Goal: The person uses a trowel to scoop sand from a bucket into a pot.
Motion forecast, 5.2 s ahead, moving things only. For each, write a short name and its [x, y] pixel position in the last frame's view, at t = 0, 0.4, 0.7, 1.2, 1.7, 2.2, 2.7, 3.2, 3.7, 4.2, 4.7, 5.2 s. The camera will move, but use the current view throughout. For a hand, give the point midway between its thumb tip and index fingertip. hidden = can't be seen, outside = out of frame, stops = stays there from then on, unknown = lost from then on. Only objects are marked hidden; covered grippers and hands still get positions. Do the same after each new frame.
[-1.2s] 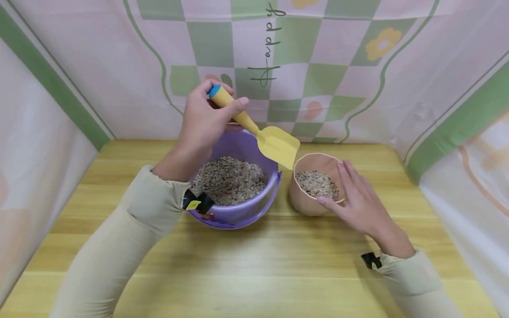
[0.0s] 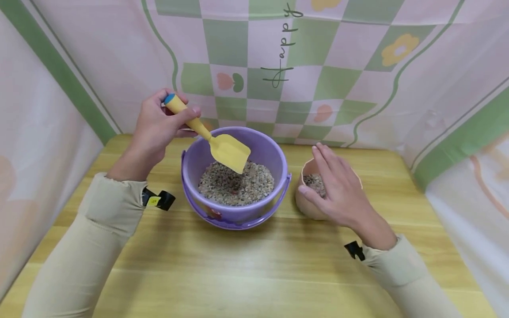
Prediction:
yellow toy trowel with blue tip: [210, 140] [205, 145] [204, 147] [203, 151] [206, 149] [205, 150] [207, 152] [206, 157] [209, 160] [211, 163] [215, 163] [218, 163]
left hand: [205, 107] [210, 113] [213, 118] [219, 126] [225, 125] [225, 126] [224, 129] [221, 133] [221, 135] stops
right hand: [317, 168] [298, 165] [287, 167] unknown

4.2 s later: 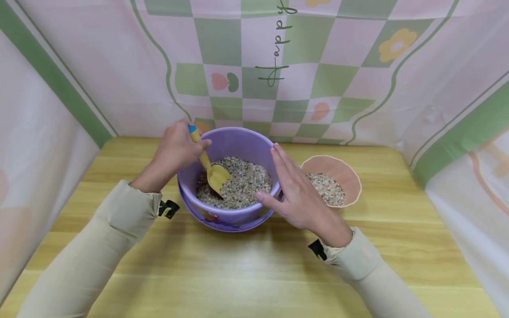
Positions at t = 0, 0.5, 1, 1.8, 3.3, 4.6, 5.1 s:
yellow toy trowel with blue tip: [207, 164] [210, 165] [213, 164] [221, 162] [227, 163] [225, 160] [223, 155]
left hand: [214, 140] [216, 140] [217, 139] [220, 135] [220, 135] [216, 133] [210, 128]

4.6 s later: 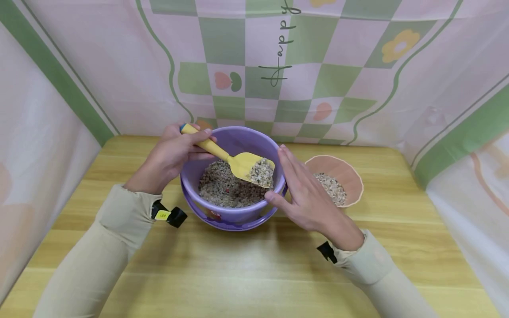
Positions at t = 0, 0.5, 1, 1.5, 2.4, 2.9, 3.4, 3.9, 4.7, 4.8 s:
yellow toy trowel with blue tip: [228, 159] [226, 154] [230, 148] [247, 147] [278, 147] [287, 149] [291, 149] [296, 149] [311, 151] [312, 152]
left hand: [219, 132] [213, 127] [215, 122] [232, 119] [267, 116] [279, 117] [286, 118] [297, 117] [324, 121] [325, 121]
right hand: [284, 170] [293, 175] [311, 175] [329, 177] [353, 181] unknown

